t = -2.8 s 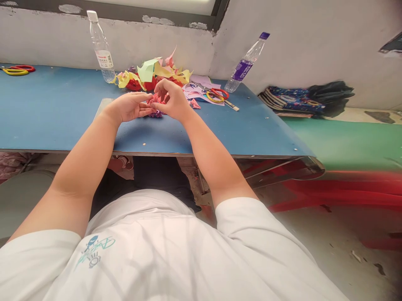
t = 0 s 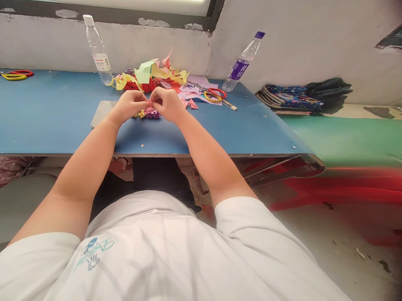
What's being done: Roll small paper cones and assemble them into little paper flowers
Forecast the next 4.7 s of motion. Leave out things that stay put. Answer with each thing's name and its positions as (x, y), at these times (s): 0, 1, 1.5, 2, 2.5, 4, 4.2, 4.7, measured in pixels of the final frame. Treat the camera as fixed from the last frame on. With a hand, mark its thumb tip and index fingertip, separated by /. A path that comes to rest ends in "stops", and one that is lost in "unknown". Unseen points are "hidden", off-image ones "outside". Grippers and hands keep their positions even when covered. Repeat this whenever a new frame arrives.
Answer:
left hand: (150, 109)/(143, 107) (153, 111)/(146, 110) (153, 112)/(147, 108) (153, 110)/(147, 107) (154, 109)/(146, 109) (153, 102)/(146, 104) (155, 96)/(147, 101) (153, 92)/(144, 98)
right hand: (145, 103)/(150, 104) (143, 104)/(153, 103) (146, 110)/(149, 104) (152, 106)/(151, 105) (149, 104)/(148, 102) (143, 101)/(155, 102) (145, 95)/(155, 99) (147, 96)/(150, 99)

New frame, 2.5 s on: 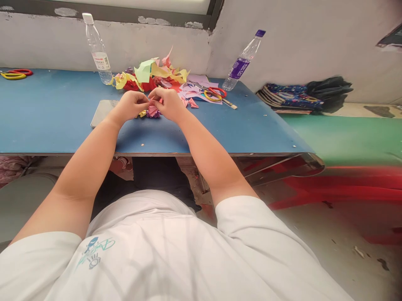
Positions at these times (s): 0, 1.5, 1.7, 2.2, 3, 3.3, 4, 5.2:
pink paper flower of joined cones: (152, 109) (152, 106) (151, 103) stops
left hand: (154, 108)/(146, 108) (153, 101)/(146, 103) (155, 95)/(147, 100) (153, 91)/(144, 97) (151, 93)/(146, 98) (153, 98)/(146, 100) stops
right hand: (149, 103)/(148, 101) (143, 100)/(155, 101) (145, 94)/(156, 98) (147, 95)/(150, 99) (145, 98)/(150, 100) (144, 100)/(151, 100) (142, 101)/(150, 100) (143, 96)/(149, 100)

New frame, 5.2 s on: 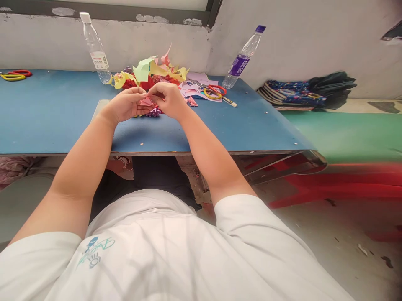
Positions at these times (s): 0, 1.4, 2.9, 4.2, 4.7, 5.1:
left hand: (150, 97)/(144, 97) (146, 88)/(138, 92) (151, 93)/(144, 96) (150, 97)/(146, 91) stops

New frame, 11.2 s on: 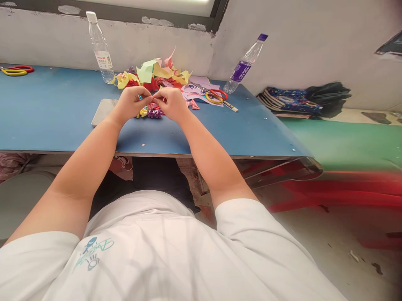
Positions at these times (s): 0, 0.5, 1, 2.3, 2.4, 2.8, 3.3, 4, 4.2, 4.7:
left hand: (155, 102)/(147, 101) (155, 90)/(146, 93) (156, 98)/(151, 100) (155, 98)/(152, 97) (155, 98)/(151, 97) (155, 97)/(150, 96) (155, 101)/(152, 99) (154, 104)/(150, 99) (154, 103)/(151, 99) (154, 99)/(149, 95)
right hand: (151, 99)/(150, 104) (149, 91)/(151, 96) (144, 99)/(155, 100) (143, 98)/(153, 100) (143, 97)/(153, 100) (147, 95)/(153, 100) (145, 101)/(153, 100) (149, 103)/(152, 103) (147, 102)/(153, 102) (144, 104)/(152, 103)

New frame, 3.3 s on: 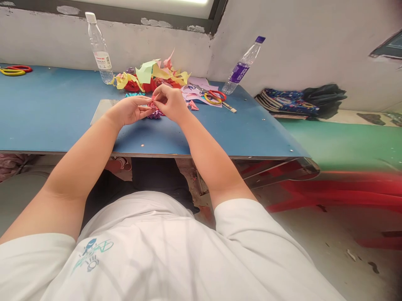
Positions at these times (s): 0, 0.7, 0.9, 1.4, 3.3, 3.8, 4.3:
pink paper flower of joined cones: (153, 105) (152, 105) (152, 105) (152, 102) (144, 90) (144, 89) (147, 95)
small pink paper cone: (194, 106) (194, 106) (194, 106) (194, 106) hidden hidden (167, 96)
left hand: (155, 102)/(152, 100) (153, 104)/(150, 99) (154, 103)/(150, 99) (154, 100)/(148, 95) (148, 93)/(140, 89) (147, 92)/(142, 89) (151, 89)/(142, 90)
right hand: (144, 102)/(153, 100) (148, 103)/(151, 104) (146, 102)/(152, 102) (144, 104)/(152, 103) (194, 92)/(189, 95) unknown

